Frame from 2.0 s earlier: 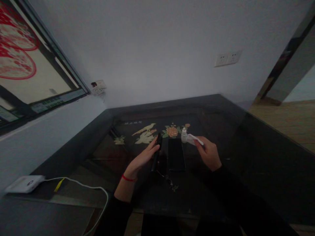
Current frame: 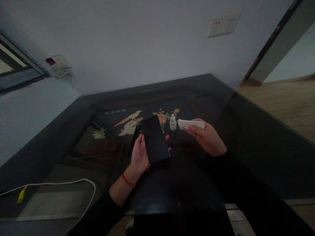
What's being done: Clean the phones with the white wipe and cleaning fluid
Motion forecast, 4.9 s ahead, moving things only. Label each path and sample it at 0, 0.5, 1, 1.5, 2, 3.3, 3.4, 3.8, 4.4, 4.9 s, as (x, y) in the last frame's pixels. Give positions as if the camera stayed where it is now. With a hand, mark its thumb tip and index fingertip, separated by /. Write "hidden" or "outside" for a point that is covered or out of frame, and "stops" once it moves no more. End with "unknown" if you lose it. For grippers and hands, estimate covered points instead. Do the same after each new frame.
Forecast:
dark blue smartphone: (156, 139) (172, 159) (171, 155) (171, 156) (170, 156) (169, 155) (169, 155) (168, 152) (167, 151) (169, 153)
white wipe: (190, 125) (183, 135) (169, 157) (169, 151) (175, 138) (175, 137) (173, 139) (173, 143) (174, 144) (178, 142)
left hand: (143, 133)/(155, 128) (162, 146)/(165, 137) (159, 145)/(163, 137) (153, 142)/(166, 138) (154, 142)/(164, 135) (152, 141)/(164, 135) (152, 141)/(164, 135) (150, 139)/(162, 134) (149, 139)/(160, 132) (152, 140)/(163, 133)
right hand: (188, 125)/(190, 124) (184, 136)/(175, 130) (174, 159)/(159, 153) (175, 155)/(162, 146) (177, 144)/(165, 135) (180, 141)/(169, 131) (178, 142)/(167, 133) (176, 146)/(165, 137) (177, 149)/(167, 139) (181, 144)/(174, 134)

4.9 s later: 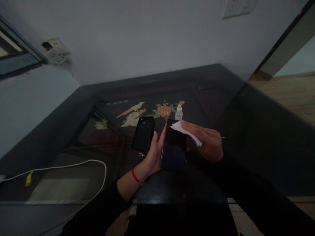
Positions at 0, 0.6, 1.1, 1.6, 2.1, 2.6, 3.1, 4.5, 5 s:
dark blue smartphone: (174, 145) (175, 148) (174, 145) (173, 142) (172, 143) (170, 140) stops
white wipe: (186, 133) (180, 130) (178, 131) (170, 148) (176, 131) (171, 144) (168, 159) (182, 131) (174, 143)
left hand: (157, 131)/(168, 125) (159, 132)/(171, 126) (156, 131)/(167, 125) (153, 130)/(165, 125) (153, 130)/(165, 123) (149, 127)/(162, 122) stops
right hand: (189, 136)/(182, 124) (187, 133)/(176, 123) (184, 135)/(173, 127) (177, 149)/(165, 143) (182, 136)/(171, 128) (178, 146)/(166, 141) (175, 157)/(162, 153) (186, 136)/(178, 125) (181, 145)/(168, 140)

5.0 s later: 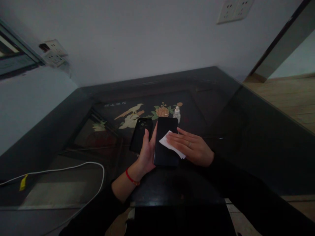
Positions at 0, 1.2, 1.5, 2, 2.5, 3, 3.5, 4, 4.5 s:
dark blue smartphone: (166, 141) (163, 138) (165, 140) (163, 139) (163, 138) (171, 147) (165, 139) (171, 147) (165, 140)
white wipe: (172, 144) (174, 155) (173, 146) (173, 151) (174, 157) (180, 131) (171, 161) (169, 143) (176, 142)
left hand: (148, 129)/(159, 124) (147, 127)/(154, 120) (149, 129)/(157, 122) (147, 127)/(156, 121) (147, 128)/(155, 121) (156, 133)/(164, 126) (147, 129)/(157, 123) (154, 133)/(164, 128) (148, 129)/(157, 123)
right hand: (178, 147)/(166, 141) (180, 156)/(170, 153) (177, 151)/(166, 146) (178, 154)/(168, 151) (179, 160)/(167, 160) (186, 134)/(174, 127) (177, 162)/(163, 159) (175, 149)/(161, 144) (181, 147)/(168, 138)

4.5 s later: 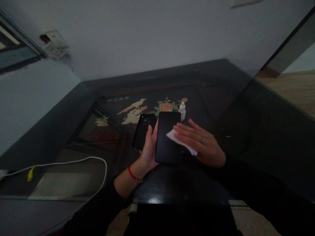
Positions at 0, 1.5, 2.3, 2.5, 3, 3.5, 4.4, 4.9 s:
dark blue smartphone: (169, 137) (164, 146) (178, 159) (179, 158) (178, 157) (177, 155) stops
white wipe: (181, 140) (185, 139) (182, 129) (176, 140) (176, 140) (181, 130) (181, 131) (183, 132)
left hand: (151, 125)/(161, 119) (159, 129)/(176, 137) (165, 136)/(181, 136) (165, 135)/(182, 136) (168, 139)/(179, 139) (170, 139)/(182, 144) (169, 140)/(179, 141) (170, 139)/(182, 143)
right hand: (186, 145)/(173, 136) (188, 139)/(176, 136) (186, 133)/(176, 127) (179, 148)/(167, 143) (182, 145)/(168, 139) (185, 138)/(173, 130) (184, 136)/(174, 129) (187, 137)/(176, 129)

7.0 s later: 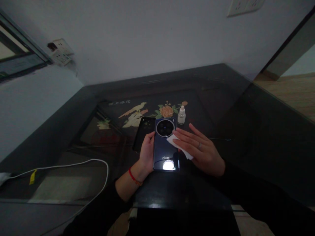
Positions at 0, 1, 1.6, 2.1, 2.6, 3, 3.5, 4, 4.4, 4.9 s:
dark blue smartphone: (166, 144) (169, 149) (176, 159) (174, 154) (171, 150) (178, 161) (175, 152) (169, 146) (175, 153) (173, 150)
white wipe: (179, 145) (186, 133) (179, 140) (177, 145) (184, 146) (177, 143) (172, 152) (180, 145) (189, 133) (172, 158)
left hand: (157, 133)/(168, 130) (162, 134)/(177, 132) (169, 139)/(181, 140) (165, 136)/(174, 139) (161, 134)/(174, 131) (165, 137)/(183, 137) (158, 134)/(175, 133) (151, 130)/(168, 126) (159, 133)/(179, 132) (154, 134)/(173, 131)
right hand: (185, 148)/(172, 143) (191, 136)/(179, 132) (186, 143)/(175, 135) (183, 153)/(170, 148) (188, 148)/(178, 138) (181, 148)/(169, 143) (177, 157)/(166, 154) (185, 149)/(174, 147) (192, 138)/(183, 127) (178, 164)/(166, 160)

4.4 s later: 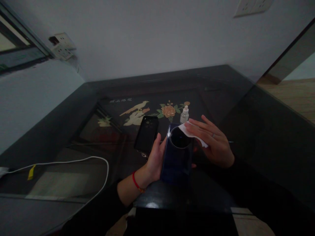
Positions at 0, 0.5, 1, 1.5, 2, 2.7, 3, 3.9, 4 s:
dark blue smartphone: (177, 153) (175, 150) (172, 147) (169, 144) (181, 155) (176, 150) (174, 147) (164, 139) (162, 136)
white wipe: (192, 134) (174, 158) (190, 141) (177, 169) (174, 158) (172, 166) (178, 182) (183, 158) (182, 169)
left hand: (161, 133)/(182, 131) (156, 133)/(175, 131) (154, 130)/(175, 127) (151, 128)/(173, 125) (164, 137)/(183, 139) (158, 133)/(180, 133) (155, 131)/(176, 129) (146, 125)/(166, 121) (143, 124)/(163, 119)
right hand: (195, 139)/(187, 127) (180, 164)/(168, 160) (198, 140)/(185, 133) (182, 174)/(170, 170) (177, 163)/(165, 157) (174, 174)/(162, 169) (182, 185)/(167, 180) (186, 163)/(173, 159) (188, 175)/(173, 170)

